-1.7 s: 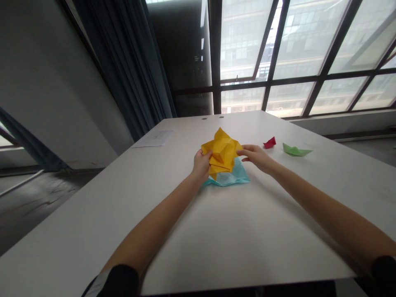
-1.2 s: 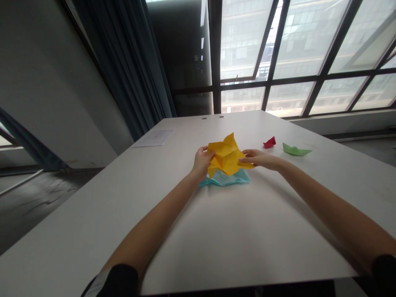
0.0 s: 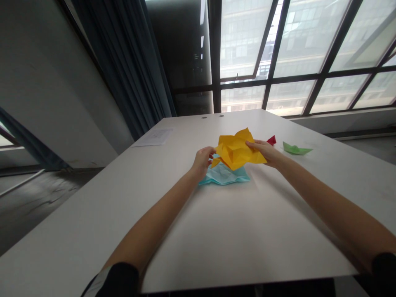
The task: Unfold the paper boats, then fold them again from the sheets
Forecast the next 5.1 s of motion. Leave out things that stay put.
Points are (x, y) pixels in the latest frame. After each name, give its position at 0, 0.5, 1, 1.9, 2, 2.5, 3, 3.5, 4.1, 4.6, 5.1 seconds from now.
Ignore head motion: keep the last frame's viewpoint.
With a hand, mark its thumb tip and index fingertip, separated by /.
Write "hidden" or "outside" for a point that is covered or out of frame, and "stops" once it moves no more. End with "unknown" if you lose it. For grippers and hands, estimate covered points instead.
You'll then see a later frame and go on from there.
yellow origami paper: (238, 150) (231, 159) (226, 151) (219, 163) (220, 164) (226, 165) (225, 163) (224, 162) (219, 173) stops
green origami paper boat: (296, 149) (296, 149) (296, 149) (296, 149) (296, 149) (296, 149) (288, 146) (273, 140) (241, 141) (237, 149) (225, 158)
left hand: (215, 151)/(215, 152) (201, 147)/(202, 147) (214, 151)/(209, 138) (203, 168)/(202, 154) (204, 163)/(208, 155) (226, 179)/(221, 164) unknown
right hand: (246, 143)/(241, 143) (248, 147)/(245, 149) (243, 151)/(242, 149) (240, 166)/(235, 166) (238, 167)/(234, 167) (238, 179)/(237, 161) (286, 151)/(290, 145) (275, 144)/(275, 143) (248, 151)/(240, 145) (242, 160)/(231, 151) (232, 166)/(228, 167)

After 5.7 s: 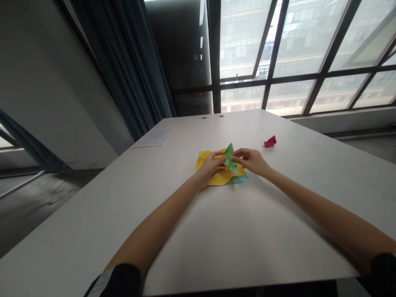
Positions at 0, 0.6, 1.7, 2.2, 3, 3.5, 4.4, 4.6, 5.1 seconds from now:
green origami paper boat: (230, 159) (226, 160) (234, 168) (234, 166) (227, 168) (233, 165) (224, 148) (226, 148) (234, 170)
left hand: (228, 156)/(225, 154) (224, 163)/(222, 158) (228, 167)/(228, 161) (228, 162)/(226, 163) (210, 147)/(210, 150) (229, 153)/(221, 156) (207, 151)/(207, 151) (208, 150)/(207, 150) (220, 156)/(218, 156)
right hand: (232, 159)/(233, 158) (239, 147)/(240, 151) (238, 159)/(238, 156) (239, 158)/(240, 156) (236, 165)/(230, 161) (235, 158)/(234, 160) (247, 145)/(248, 145) (250, 145)/(250, 145) (237, 151)/(236, 146)

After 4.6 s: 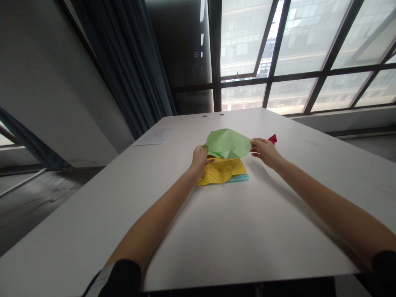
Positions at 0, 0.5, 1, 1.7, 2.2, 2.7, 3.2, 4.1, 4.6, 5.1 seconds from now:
green origami paper boat: (227, 144) (234, 164) (244, 158) (238, 159) (236, 161) hidden (242, 157) (228, 158) (231, 151) (221, 156)
left hand: (208, 147)/(208, 148) (221, 153)/(219, 153) (231, 166)/(226, 158) (222, 157)/(225, 152) (221, 159)/(225, 153) (222, 159)/(225, 154) (226, 148)/(217, 147) (215, 158)/(221, 148) (211, 152)/(214, 139) (201, 153)/(201, 139)
right hand: (250, 143)/(251, 142) (237, 148)/(237, 144) (249, 142)/(247, 142) (243, 148)/(239, 148) (240, 158)/(235, 155) (239, 154)/(240, 157) (241, 146)/(245, 152) (253, 137)/(244, 141) (245, 144)/(248, 134) (238, 150)/(233, 149)

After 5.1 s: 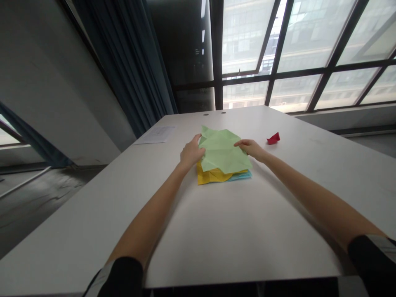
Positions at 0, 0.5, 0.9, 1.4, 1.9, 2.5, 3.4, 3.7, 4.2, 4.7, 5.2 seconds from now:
green origami paper boat: (222, 151) (221, 160) (222, 158) (221, 165) stops
red origami paper boat: (273, 139) (273, 139) (273, 139) (273, 139) (250, 131) (219, 149) (224, 159) (225, 158) (226, 159) (221, 154) (228, 160)
left hand: (202, 150)/(202, 136) (208, 162)/(216, 160) (225, 171)/(218, 159) unknown
right hand: (240, 147)/(235, 147) (233, 163)/(231, 157) (236, 171)/(234, 153) (257, 144)/(259, 141) (251, 140)/(250, 141) (230, 161)/(232, 161) (227, 162)/(229, 160) (229, 161)/(229, 160) (232, 159)/(232, 161) (234, 149)/(238, 151) (233, 148)/(237, 149)

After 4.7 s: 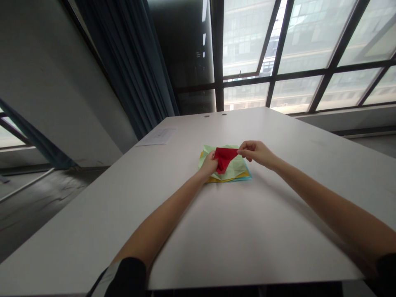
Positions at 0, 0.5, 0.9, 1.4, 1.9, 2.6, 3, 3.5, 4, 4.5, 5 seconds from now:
red origami paper boat: (225, 158) (231, 165) (230, 159) (226, 158) (220, 149) (227, 154) (229, 158) (233, 155) (233, 153) (234, 158) (229, 148)
left hand: (222, 160)/(223, 152) (231, 159)/(229, 162) (225, 154)/(227, 160) (220, 153)/(222, 157) (205, 147)/(206, 148) (216, 145)/(218, 152) (218, 145)/(219, 150) (230, 151)/(224, 145) (222, 155)/(222, 145) (225, 158)/(226, 151) (220, 154)/(218, 151)
right hand: (237, 153)/(241, 155) (236, 152)/(239, 152) (232, 168)/(236, 161) (236, 158)/(233, 157) (240, 159)/(232, 156) (236, 154)/(235, 152) (234, 160)/(230, 155) (234, 156)/(232, 155) (238, 154)/(232, 155) (237, 157)/(233, 158) (242, 144)/(242, 147)

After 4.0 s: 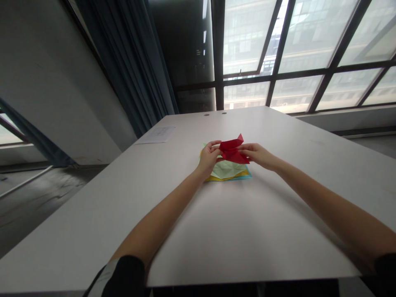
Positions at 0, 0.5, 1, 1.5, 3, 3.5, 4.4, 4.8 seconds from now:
red origami paper boat: (233, 151) (234, 156) (228, 145) (228, 147) (244, 152) (245, 146) (236, 149) (235, 151)
left hand: (222, 153)/(221, 143) (225, 155)/(226, 149) (220, 152)/(218, 149) (221, 150)/(218, 147) (235, 158)/(228, 150) (229, 156)/(225, 145) (218, 147)/(219, 149) (223, 149)/(220, 148)
right hand: (238, 152)/(231, 152) (236, 155)/(233, 156) (242, 141)/(242, 144) (243, 141)/(239, 150) (247, 139)/(245, 140) (253, 138)/(251, 139) (251, 140)/(252, 141) (248, 142)/(249, 143)

